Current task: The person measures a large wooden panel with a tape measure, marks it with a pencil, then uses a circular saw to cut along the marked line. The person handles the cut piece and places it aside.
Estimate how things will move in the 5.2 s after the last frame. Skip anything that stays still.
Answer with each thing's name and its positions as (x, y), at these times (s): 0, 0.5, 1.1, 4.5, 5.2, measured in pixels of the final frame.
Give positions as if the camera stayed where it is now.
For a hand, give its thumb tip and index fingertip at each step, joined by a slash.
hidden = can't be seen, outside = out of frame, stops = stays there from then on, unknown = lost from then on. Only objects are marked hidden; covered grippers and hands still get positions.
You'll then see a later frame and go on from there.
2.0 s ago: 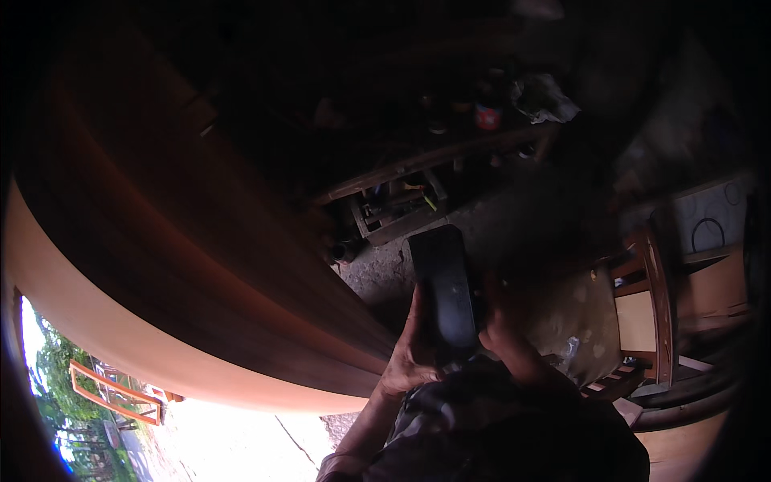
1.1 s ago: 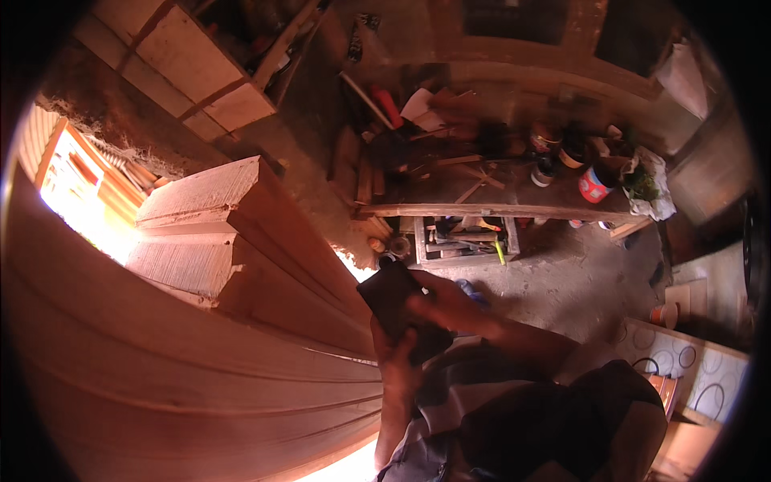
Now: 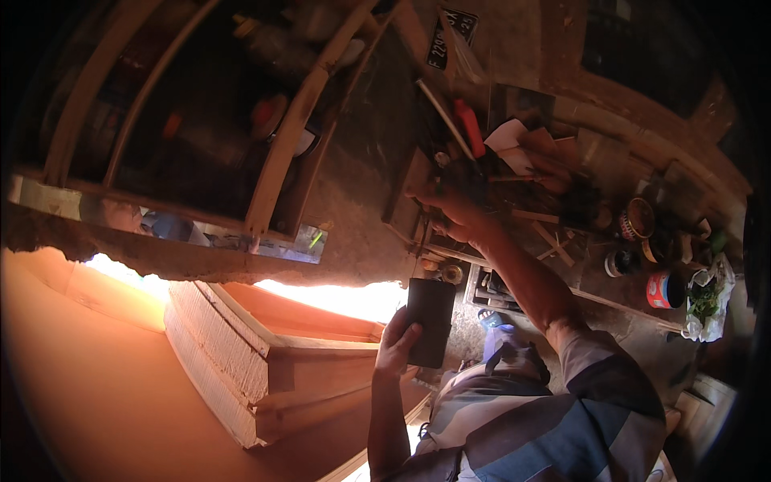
black smartphone: (428, 322) (393, 232) (385, 216) hidden hidden
green pencil: (404, 206) (370, 155) hidden (284, 446) (253, 472)
left hand: (417, 325)/(419, 307) (387, 234)/(380, 215) (381, 219)/(363, 208) outside outside
right hand: (416, 197)/(412, 194) (362, 126)/(356, 123) (335, 149)/(337, 134) (282, 448)/(288, 446) (253, 473)/(254, 474)

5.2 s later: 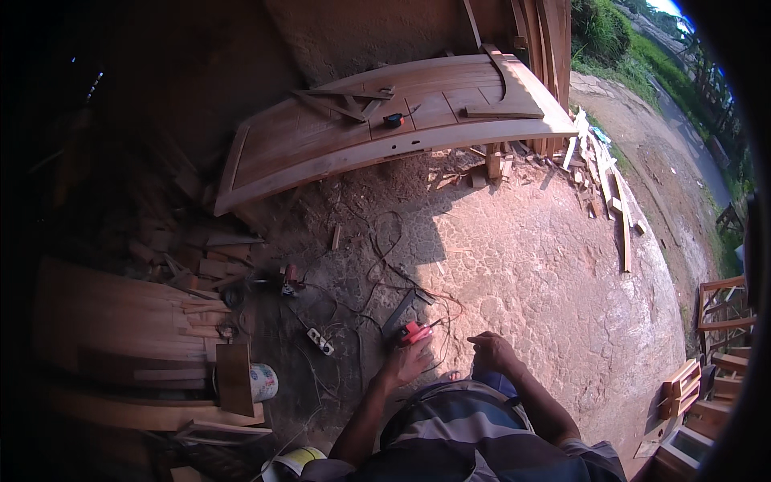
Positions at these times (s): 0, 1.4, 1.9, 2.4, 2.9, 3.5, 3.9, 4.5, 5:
orange and black tape measure: (394, 120) (398, 132) (343, 140) (303, 154) (267, 173) stops
green pencil: (475, 349) (421, 115) hidden hidden hidden hidden hidden hidden hidden
left hand: (428, 355)/(431, 334) (392, 160)/(387, 160) (345, 155)/(346, 158) (242, 202)/(244, 205) (275, 207)/(264, 211) (257, 208)/(245, 209) (240, 213)/(230, 211) (243, 222)/(234, 216) (242, 220)/(231, 213)
right hand: (473, 349)/(469, 339) (400, 143)/(390, 127) (350, 151)/(337, 147) (320, 168)/(314, 166) (273, 184)/(276, 180) (281, 188)/(280, 180) stops

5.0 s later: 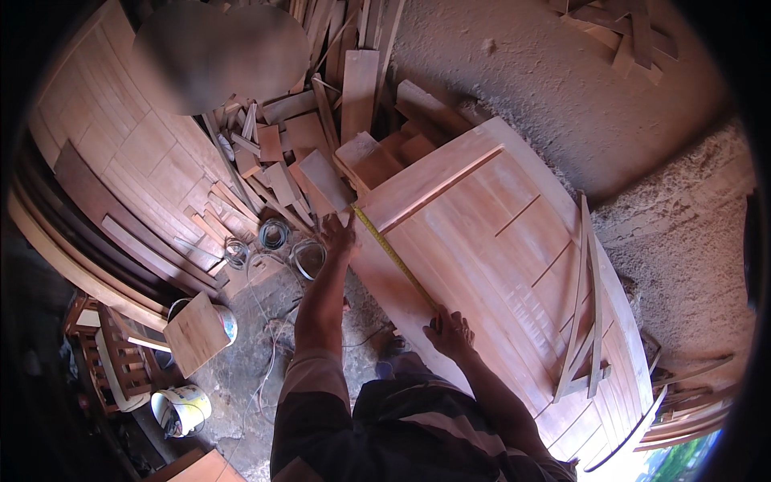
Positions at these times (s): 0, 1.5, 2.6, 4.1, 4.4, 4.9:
orange and black tape measure: (438, 323) (438, 324) (437, 323) (534, 471) outside outside
left hand: (354, 242)/(353, 211) (354, 242)/(355, 213) (353, 241)/(350, 215) (549, 473)/(536, 474) outside outside
right hand: (425, 331)/(437, 310) (424, 332)/(438, 309) (422, 331)/(434, 311) outside/(539, 478) outside outside

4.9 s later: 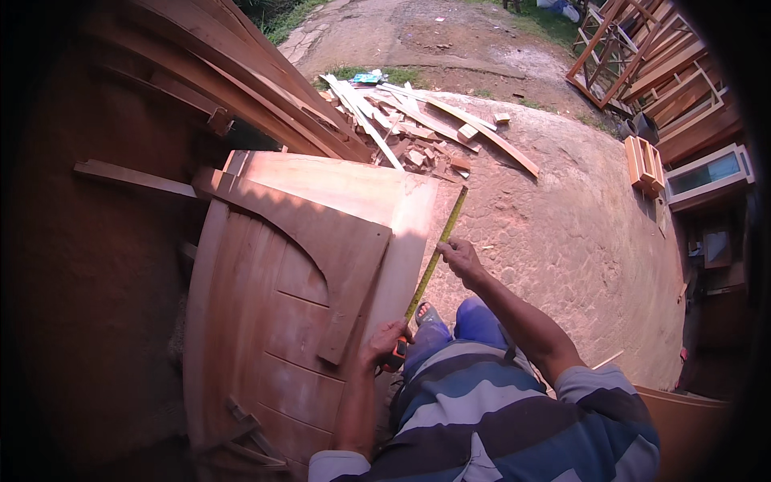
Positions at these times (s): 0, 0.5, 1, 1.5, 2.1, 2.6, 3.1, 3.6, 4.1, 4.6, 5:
orange and black tape measure: (396, 352) (411, 331) (413, 333) (409, 332) (407, 331) (402, 340) (404, 341) (403, 340) (404, 340) (404, 340) (424, 315)
green pencil: hidden hidden hidden hidden hidden (426, 164) (419, 168) (414, 182) (414, 182) (414, 182) (430, 156)
left hand: (404, 321)/(410, 340) (404, 303)/(411, 323) (399, 310)/(402, 328) (393, 310)/(394, 326) (390, 310)/(388, 328) (391, 309)/(388, 325) (392, 309)/(388, 326) (393, 311)/(388, 327) (392, 310)/(388, 326) (392, 310)/(387, 326) (407, 282)/(420, 297)
right hand: (438, 243)/(442, 256) (435, 185)/(442, 193) (429, 192)/(439, 197) (425, 190)/(427, 192) (424, 188)/(428, 188) (424, 169)/(420, 172) (407, 173)/(417, 187) (415, 193)/(415, 191) (416, 193)/(416, 191) (416, 192)/(415, 191) (419, 164)/(422, 175)

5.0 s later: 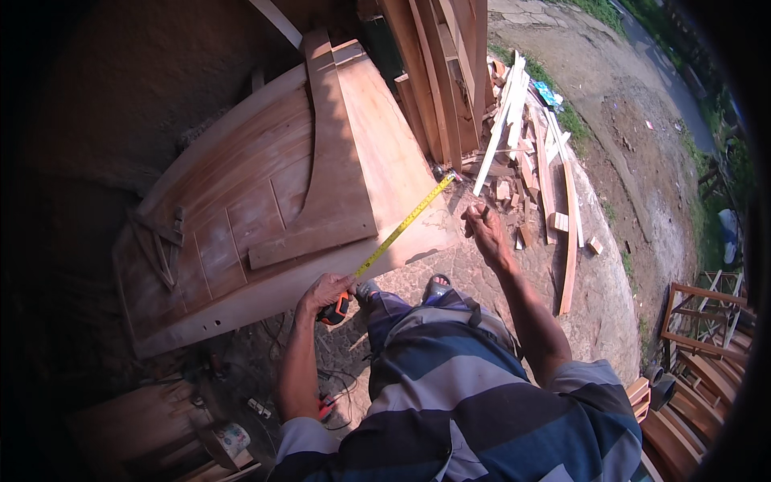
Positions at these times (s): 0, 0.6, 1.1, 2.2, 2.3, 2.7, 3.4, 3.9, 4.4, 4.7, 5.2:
orange and black tape measure: (335, 308) (365, 326) (300, 313) (230, 282) stops
green pencil: (482, 216) (409, 200) (304, 238) (347, 298) (397, 298) (441, 285) (441, 280) stops
curved L-shaped wooden square: (335, 195) (335, 195) (335, 195) (382, 222) (390, 234) (393, 239) (393, 225) (398, 221) stops
left hand: (353, 275)/(352, 293) (376, 329)/(374, 301) (314, 315)/(293, 294) (333, 318)/(320, 282) (344, 329)/(329, 295) (349, 333)/(335, 296) (385, 201)/(354, 176) unknown
right hand: (464, 212)/(459, 220) (390, 193)/(386, 199) (294, 245)/(302, 252) (354, 301)/(348, 277) (393, 300)/(400, 278) (428, 284)/(427, 280) (426, 274)/(427, 273) (423, 268)/(427, 263) (423, 267)/(427, 262) (423, 268)/(426, 264) (422, 269)/(424, 272)

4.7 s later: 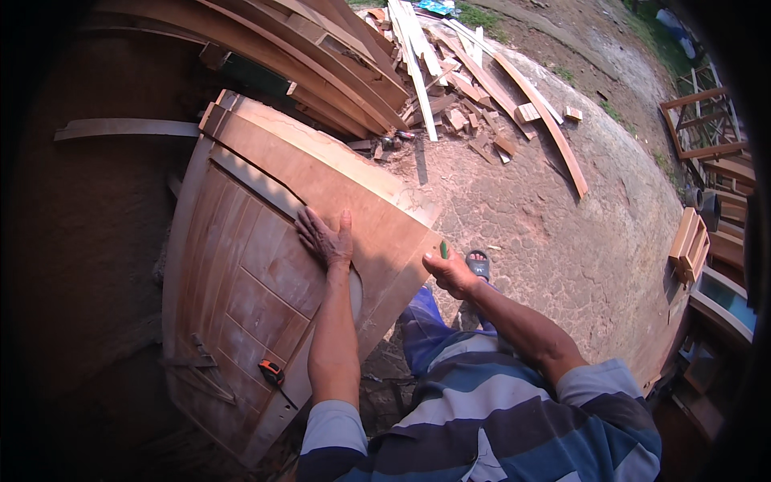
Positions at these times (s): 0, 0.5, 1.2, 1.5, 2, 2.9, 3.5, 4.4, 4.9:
orange and black tape measure: (271, 372) (271, 372) (271, 372) (271, 372) (271, 372) (273, 367) (273, 364) (359, 338) (402, 288)
green pencil: (443, 249) (443, 252) (442, 257) (443, 253) (444, 253) (321, 263) (308, 264) (359, 329) (403, 294)
curved L-shaped wooden square: (369, 229) (368, 229) (364, 235) (365, 232) (367, 245) (267, 243) (255, 243) stops
right hand: (425, 254)/(426, 247) (425, 256)/(428, 256) (424, 261)/(430, 264) (424, 256)/(431, 260) (428, 252)/(432, 266) (304, 259)/(310, 269) (291, 266)/(303, 275) (363, 346)/(342, 320) (414, 303)/(387, 294)

